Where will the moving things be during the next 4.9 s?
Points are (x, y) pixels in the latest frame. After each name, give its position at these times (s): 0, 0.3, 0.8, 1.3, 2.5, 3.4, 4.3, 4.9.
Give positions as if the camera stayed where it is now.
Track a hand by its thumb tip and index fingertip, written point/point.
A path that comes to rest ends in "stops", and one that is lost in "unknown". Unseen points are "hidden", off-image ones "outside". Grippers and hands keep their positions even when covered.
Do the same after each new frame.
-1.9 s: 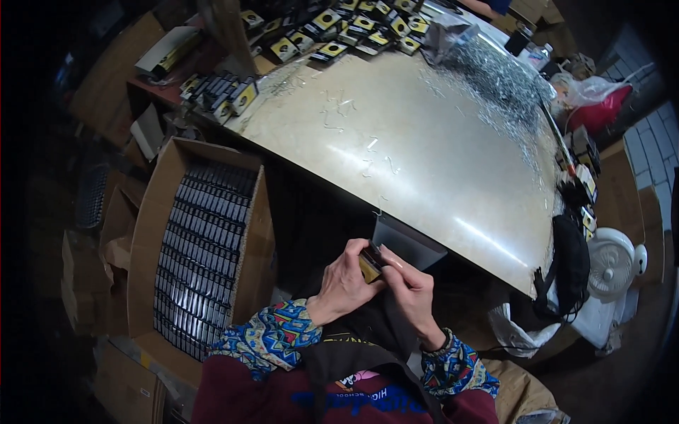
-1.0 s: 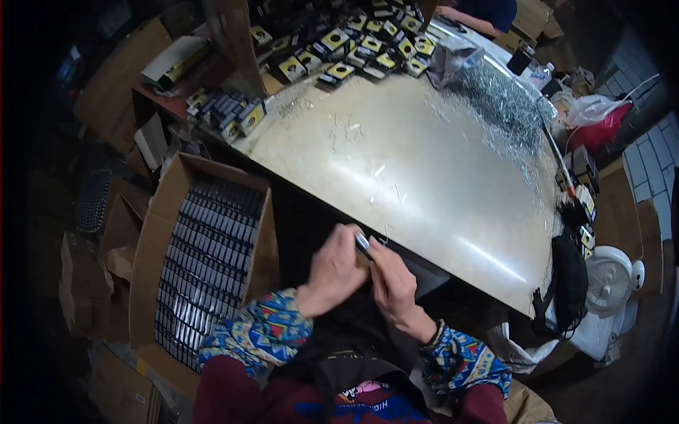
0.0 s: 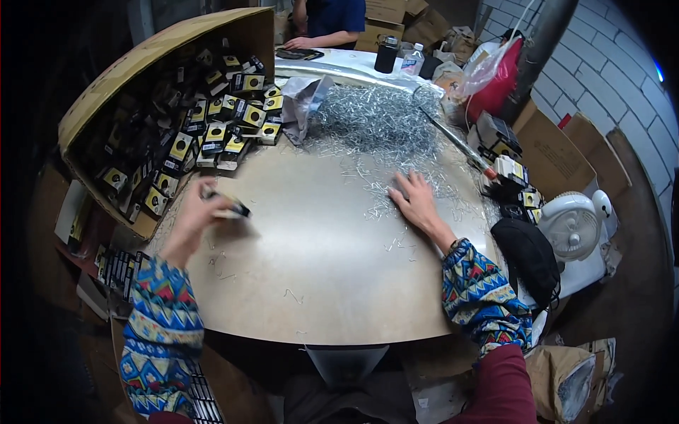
small black and yellow box: (179, 312) (156, 296) (156, 296) (156, 296) (156, 296) (159, 285) (147, 302) (147, 302)
small black and yellow box: (227, 206) (255, 255) (275, 373) (346, 399) (341, 400) (367, 343) (321, 353) (322, 357)
left hand: (228, 200)/(216, 181) (255, 278)/(240, 242) (251, 358)/(263, 347) (343, 387)/(340, 379) (350, 398)/(329, 369) (174, 295)/(158, 287) (339, 361)/(305, 338) (347, 367)/(315, 338)
right hand: (387, 196)/(390, 179) (366, 249)/(365, 225) (361, 269)/(352, 253) (323, 331)/(324, 309) (342, 394)/(334, 382) (383, 316)/(378, 312) (346, 335)/(343, 317) (331, 361)/(327, 338)

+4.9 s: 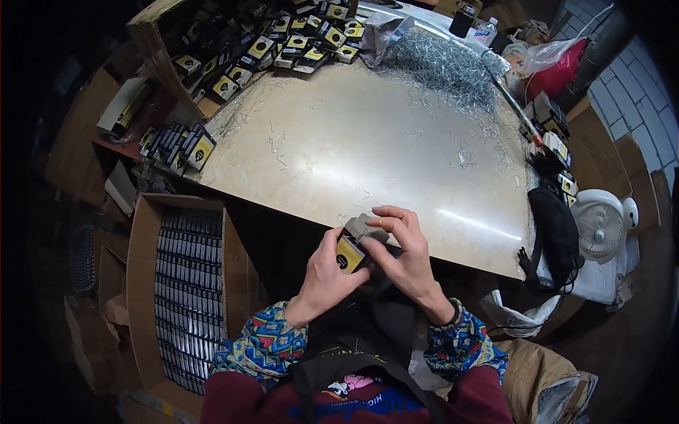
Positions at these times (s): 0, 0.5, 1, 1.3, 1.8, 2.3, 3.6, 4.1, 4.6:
small black and yellow box: (352, 249) (355, 250) (353, 252) (359, 257) (359, 247) (353, 256) hidden hidden (218, 130)
small black and yellow box: hidden hidden hidden hidden hidden hidden hidden (313, 61) (366, 125)
left hand: (371, 270)/(349, 232) (367, 269)/(346, 230) (360, 269)/(343, 229) (367, 270)/(348, 227) (369, 267)/(346, 226) (361, 265)/(346, 235) (252, 138)/(246, 115) (311, 80)/(314, 79) (343, 128)/(368, 114)
right hand: (361, 253)/(366, 225) (363, 248)/(374, 213) (373, 244)/(375, 232) (369, 249)/(372, 237) (364, 259)/(365, 241) (362, 255)/(363, 240) (444, 152)/(450, 135) (466, 146)/(473, 133) (404, 171)/(406, 148)

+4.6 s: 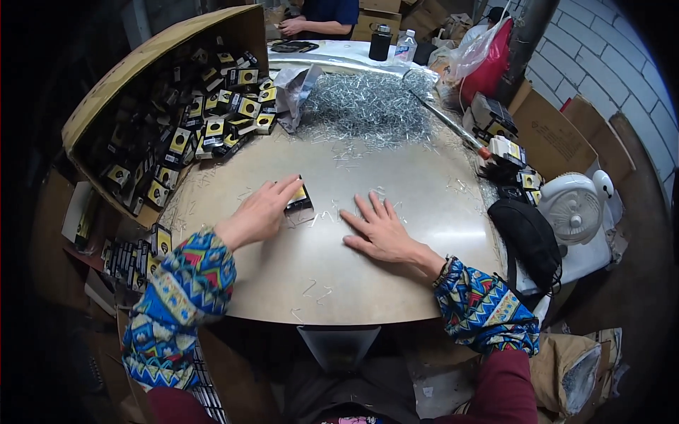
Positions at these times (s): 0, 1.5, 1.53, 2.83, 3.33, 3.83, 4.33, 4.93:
small black and yellow box: (298, 200) (341, 382) (341, 383) (313, 365) (331, 342) (315, 344) stops
left hand: (277, 210)/(297, 187) (336, 370)/(337, 362) (336, 370)/(337, 361) (334, 362)/(305, 336) (345, 355)/(308, 325) (344, 348)/(304, 321) (336, 343)/(308, 326) (326, 340)/(306, 328)
right hand: (350, 234)/(348, 207) (335, 343)/(323, 323) (342, 347)/(326, 329) (333, 359)/(329, 349) (355, 322)/(351, 315) (340, 346)/(334, 330) (328, 350)/(322, 336) (327, 347)/(320, 336)

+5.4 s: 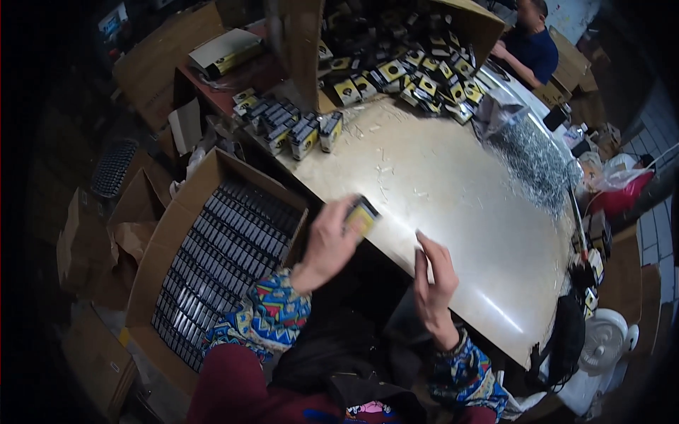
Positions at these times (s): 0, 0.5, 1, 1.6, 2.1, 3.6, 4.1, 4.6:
small black and yellow box: (361, 217) (312, 129) (325, 149) stops
grey cloth-wrapped magnet: (496, 112) (496, 112) (496, 112) (502, 118) (502, 119) hidden (520, 40) (515, 27)
metal rod with orange handle: (578, 228) (578, 228) (578, 228) (581, 225) (602, 241) (587, 264) (624, 247) (643, 226)
large clump of metal pins: (534, 164) (534, 164) (534, 164) (534, 164) (541, 193) (608, 182) (578, 146) (575, 137)
left hand: (359, 219)/(354, 197) (330, 155)/(330, 134) (460, 156)/(455, 140) (502, 126)/(495, 121) (503, 127)/(497, 114) (573, 71)/(575, 64) (533, 42)/(538, 42) (528, 37)/(526, 37)
right hand: (419, 250)/(422, 237) (340, 121)/(334, 129) (547, 226)/(549, 224) (595, 240)/(591, 237) (636, 254)/(621, 257) (609, 268)/(597, 265) (642, 258)/(632, 253) (668, 238)/(654, 242)

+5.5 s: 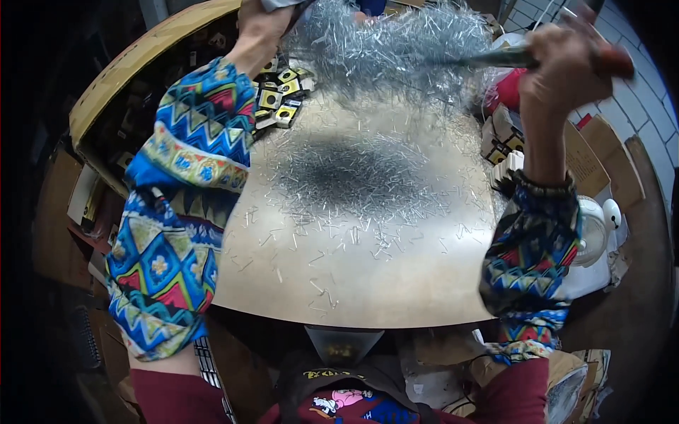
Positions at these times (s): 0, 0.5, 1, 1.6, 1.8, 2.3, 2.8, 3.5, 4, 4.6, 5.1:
small black and yellow box: hidden hidden hidden hidden (210, 199) (223, 201) (258, 230) (286, 346) (337, 372) (337, 375) (319, 375)
grey cloth-wrapped magnet: (284, 8) (296, 77) stops
metal rod with orange handle: (520, 57) (460, 105) (456, 160) stops
large clump of metal pins: (387, 51) (371, 103) (378, 112) stops
large cardboard carton of small boxes: (149, 90) (149, 90) (149, 90) (150, 110) (164, 114) stops
left hand: outside (326, 118)/(306, 109) (339, 219)/(326, 180) (107, 181)/(107, 185) (146, 197)/(140, 208) (221, 210)/(220, 195) (256, 243)/(241, 208) (273, 334)/(282, 327) (334, 365)/(340, 357) (341, 373)/(337, 358) (327, 385)/(310, 359)
right hand: (574, 23)/(568, 22) (519, 77)/(511, 90) (439, 152)/(434, 155) (414, 194)/(411, 182) (411, 207)/(406, 197) (369, 245)/(358, 235) (377, 260)/(374, 241) (369, 280)/(366, 267) (352, 291)/(347, 274) (367, 348)/(351, 345) (345, 370)/(333, 363)

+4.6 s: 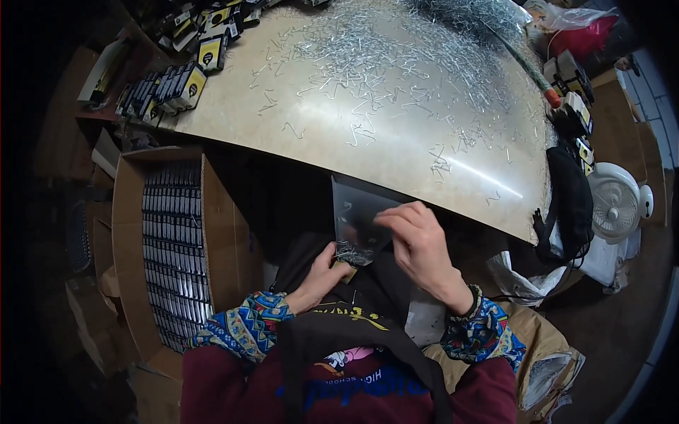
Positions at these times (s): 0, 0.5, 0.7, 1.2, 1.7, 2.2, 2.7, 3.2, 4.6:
small black and yellow box: (346, 268) (325, 264) (322, 251) (357, 207) (353, 204) (359, 201) (357, 203) (353, 204) hidden
small black and yellow box: (211, 54) (211, 54) (211, 54) (211, 54) (211, 54) (211, 54) (211, 54) (211, 54) (218, 37)
left hand: (351, 266)/(349, 248) (331, 279)/(320, 241) (337, 262)/(313, 219) (359, 236)/(332, 181) (364, 224)/(339, 180) (370, 220)/(348, 174) (373, 219)/(345, 166) (368, 216)/(347, 176) (230, 51)/(206, 34)
right hand: (399, 231)/(382, 221) (362, 258)/(351, 244) (369, 241)/(363, 227) (395, 194)/(395, 190) (394, 184)/(396, 171) (372, 197)/(374, 177) (380, 205)/(380, 184) (365, 204)/(366, 187) (357, 111)/(358, 92)

